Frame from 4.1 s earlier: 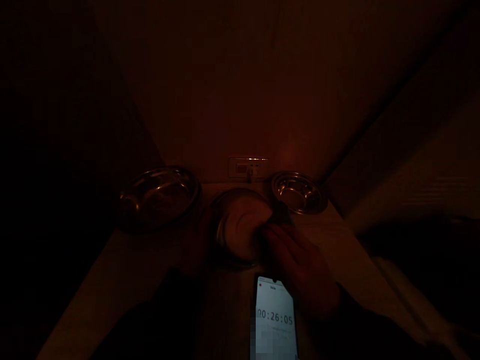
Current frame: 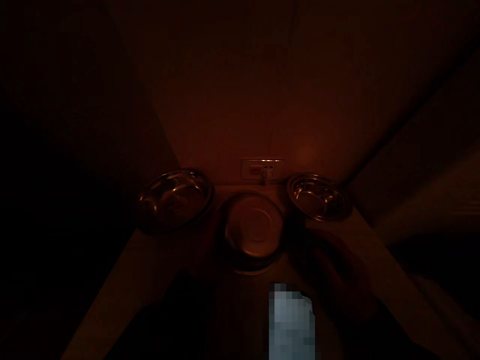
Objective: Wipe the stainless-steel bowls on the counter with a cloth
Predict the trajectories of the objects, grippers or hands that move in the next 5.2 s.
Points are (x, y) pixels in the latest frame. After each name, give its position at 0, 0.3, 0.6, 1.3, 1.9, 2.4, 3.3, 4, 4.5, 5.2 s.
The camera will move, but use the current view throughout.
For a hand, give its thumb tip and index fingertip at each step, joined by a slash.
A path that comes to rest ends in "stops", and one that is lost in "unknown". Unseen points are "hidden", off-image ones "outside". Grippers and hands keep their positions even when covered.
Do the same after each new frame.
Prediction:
dark wiping cloth: (297, 240) (295, 245) (291, 246) (262, 244) (264, 244) (265, 240) (255, 234) (240, 241) (233, 246) (288, 257)
right hand: (312, 247)/(305, 232) (305, 254)/(298, 240) (293, 260)/(288, 244) (254, 260)/(248, 252) (257, 250)/(258, 244) (260, 245)/(261, 241) (253, 240)/(253, 233) (237, 243)/(238, 236) (231, 255)/(233, 246) (295, 265)/(293, 255)

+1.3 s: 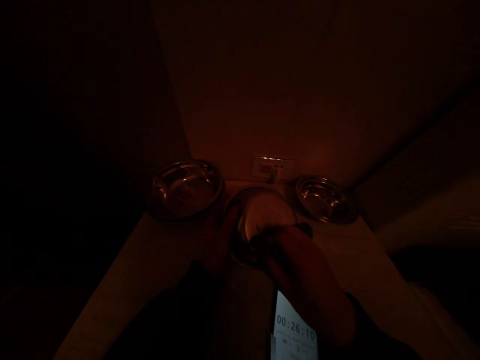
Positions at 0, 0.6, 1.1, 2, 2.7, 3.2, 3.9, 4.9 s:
dark wiping cloth: (275, 238) (276, 238) (278, 234) (269, 228) (254, 234) (246, 238) (299, 253) (299, 239)
left hand: (234, 204)/(231, 194) (236, 205)/(231, 195) (236, 206)/(232, 195) (234, 207)/(232, 197) (234, 208)/(230, 198) (226, 210)/(228, 198) (231, 207)/(230, 196) (234, 207)/(230, 194)
right hand: (267, 252)/(260, 244) (270, 244)/(270, 238) (273, 238)/(273, 235) (267, 233)/(266, 227) (251, 235)/(252, 229) (245, 246)/(247, 237) (306, 261)/(304, 251) (294, 245)/(294, 243)

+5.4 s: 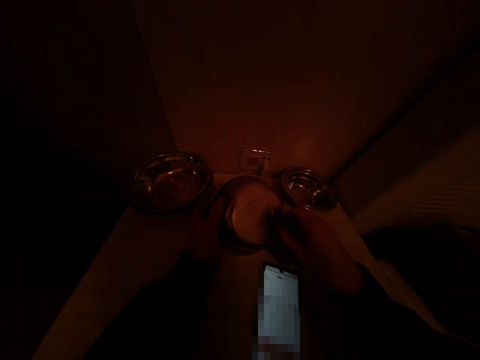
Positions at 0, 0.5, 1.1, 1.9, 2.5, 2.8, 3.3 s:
dark wiping cloth: (281, 224) (275, 223) (291, 229) (279, 228) (279, 222) stops
right hand: (275, 230)/(276, 229) (275, 229)/(273, 226) (289, 228)/(291, 227) (279, 232)/(277, 229) (277, 230)/(276, 228) stops

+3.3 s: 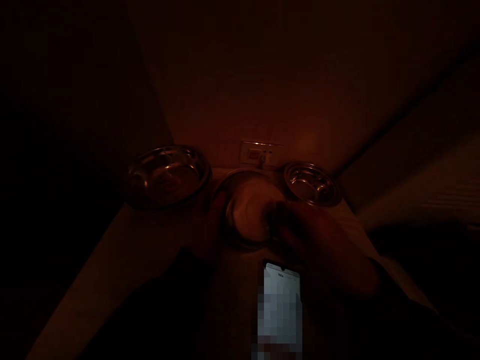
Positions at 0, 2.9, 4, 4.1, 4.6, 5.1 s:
dark wiping cloth: (279, 219) (289, 226) (287, 219) (291, 202) (290, 224) (293, 227)
right hand: (276, 225)/(274, 223) (287, 237)/(281, 230) (289, 224)/(282, 217) (291, 212)/(285, 205) (291, 230)/(283, 221) (297, 232)/(290, 221)

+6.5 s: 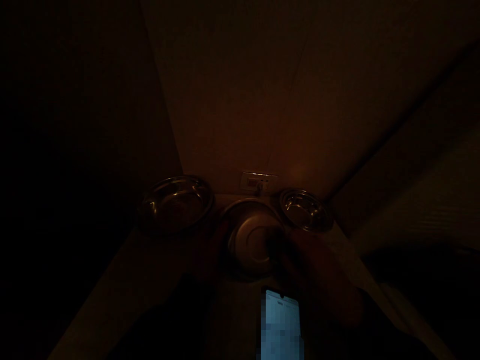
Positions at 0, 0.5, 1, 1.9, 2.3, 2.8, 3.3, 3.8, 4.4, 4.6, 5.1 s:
upturned stainless-steel bowl: (253, 239) (253, 239) (254, 239) (251, 241) (251, 237) (252, 239) (250, 240) (250, 238) (244, 245) stops
dark wiping cloth: (277, 243) (273, 251) (263, 251) (257, 248) (246, 244) (278, 245) (269, 233) (270, 245) (273, 210) (269, 212) (267, 203)
left hand: (225, 218)/(226, 208) (226, 218)/(227, 209) (226, 219)/(228, 210) (225, 219)/(227, 209) (225, 218)/(226, 208) (224, 219)/(224, 210) (223, 218)/(223, 210) (224, 220)/(225, 211) (209, 222)/(220, 218) (203, 222)/(219, 215) (200, 220)/(221, 212)
right hand: (277, 245)/(277, 246) (273, 256)/(271, 255) (263, 258)/(262, 256) (258, 256)/(255, 254) (248, 246)/(245, 243) (280, 249)/(280, 250) (263, 225)/(267, 228) (234, 262)/(229, 263) (224, 233)/(224, 228) (220, 239)/(219, 234) (229, 217)/(231, 214)

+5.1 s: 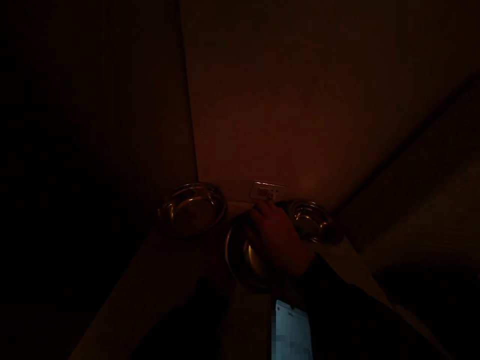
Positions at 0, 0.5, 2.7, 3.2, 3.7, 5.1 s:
dark wiping cloth: (282, 214) (284, 231) (271, 221) (281, 228) (271, 244) (279, 258)
right hand: (245, 224)/(246, 222) (281, 225)/(281, 229) (230, 244)/(229, 242) (276, 213)/(272, 216) (270, 248)/(264, 243) (271, 264)/(265, 259)

